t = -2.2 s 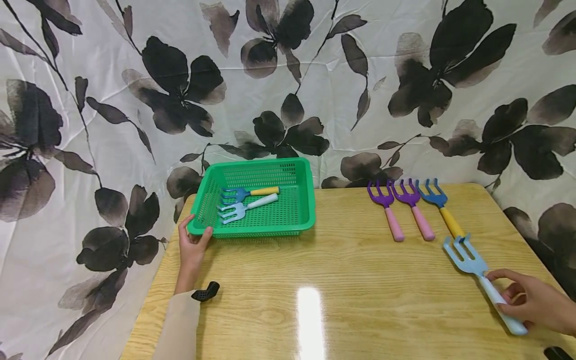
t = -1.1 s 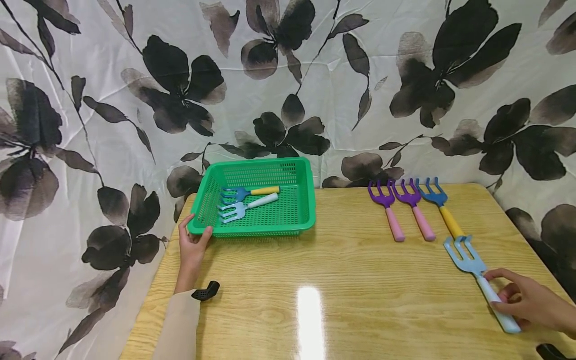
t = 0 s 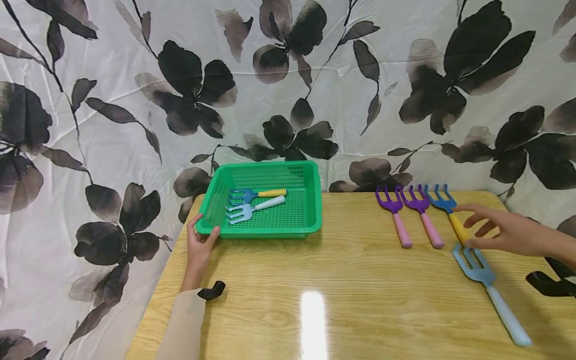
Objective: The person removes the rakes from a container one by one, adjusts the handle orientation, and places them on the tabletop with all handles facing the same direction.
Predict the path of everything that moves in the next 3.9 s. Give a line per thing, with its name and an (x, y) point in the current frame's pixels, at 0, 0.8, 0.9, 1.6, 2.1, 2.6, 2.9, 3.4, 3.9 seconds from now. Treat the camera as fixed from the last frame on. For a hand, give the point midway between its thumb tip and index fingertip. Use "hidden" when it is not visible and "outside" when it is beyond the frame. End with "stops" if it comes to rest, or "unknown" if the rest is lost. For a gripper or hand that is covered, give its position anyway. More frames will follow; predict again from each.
right hand: (466, 227) (380, 168) (369, 165) (306, 163) (272, 177) (264, 191) (265, 200) (269, 209) (269, 212)

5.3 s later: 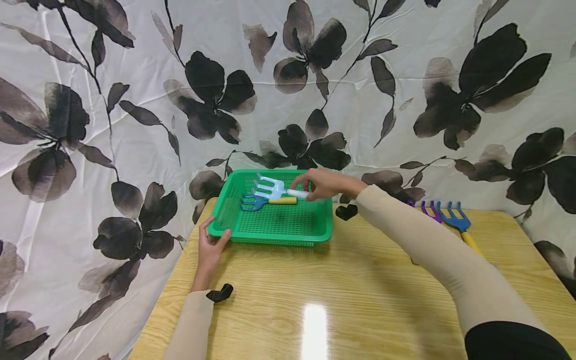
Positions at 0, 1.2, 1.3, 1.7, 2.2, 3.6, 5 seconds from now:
light blue toy rake with pale handle: (288, 192) (415, 214) (425, 219) (450, 242) (476, 278) (474, 303) (473, 302)
right hand: (304, 195) (432, 224) (442, 229) (468, 255) (491, 294) (486, 323) (432, 229)

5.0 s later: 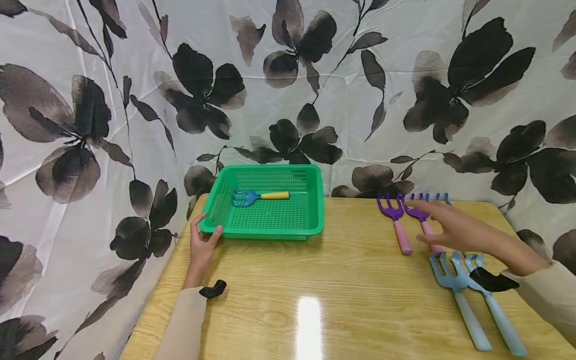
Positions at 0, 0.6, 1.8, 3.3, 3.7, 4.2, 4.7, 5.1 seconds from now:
blue toy rake with yellow handle: (261, 197) (261, 197) (261, 197) (261, 202) (261, 202) (260, 201) (262, 181) (277, 172)
right hand: (419, 222) (365, 187) (270, 182) (272, 205) (272, 205) (271, 203) (274, 185) (291, 175)

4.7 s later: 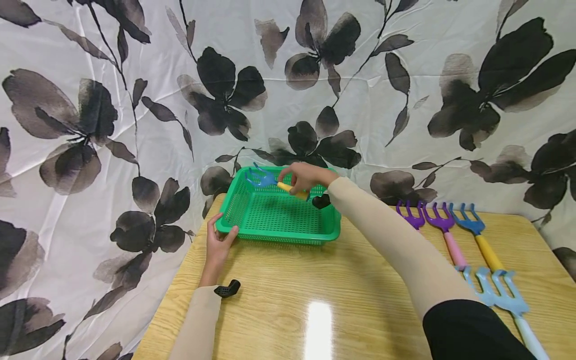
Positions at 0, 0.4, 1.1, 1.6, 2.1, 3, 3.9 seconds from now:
blue toy rake with yellow handle: (279, 184) (295, 176) (358, 186) (409, 209) (446, 236) (457, 298) (453, 311)
right hand: (290, 188) (308, 179) (371, 193) (423, 219) (461, 247) (468, 312) (462, 325)

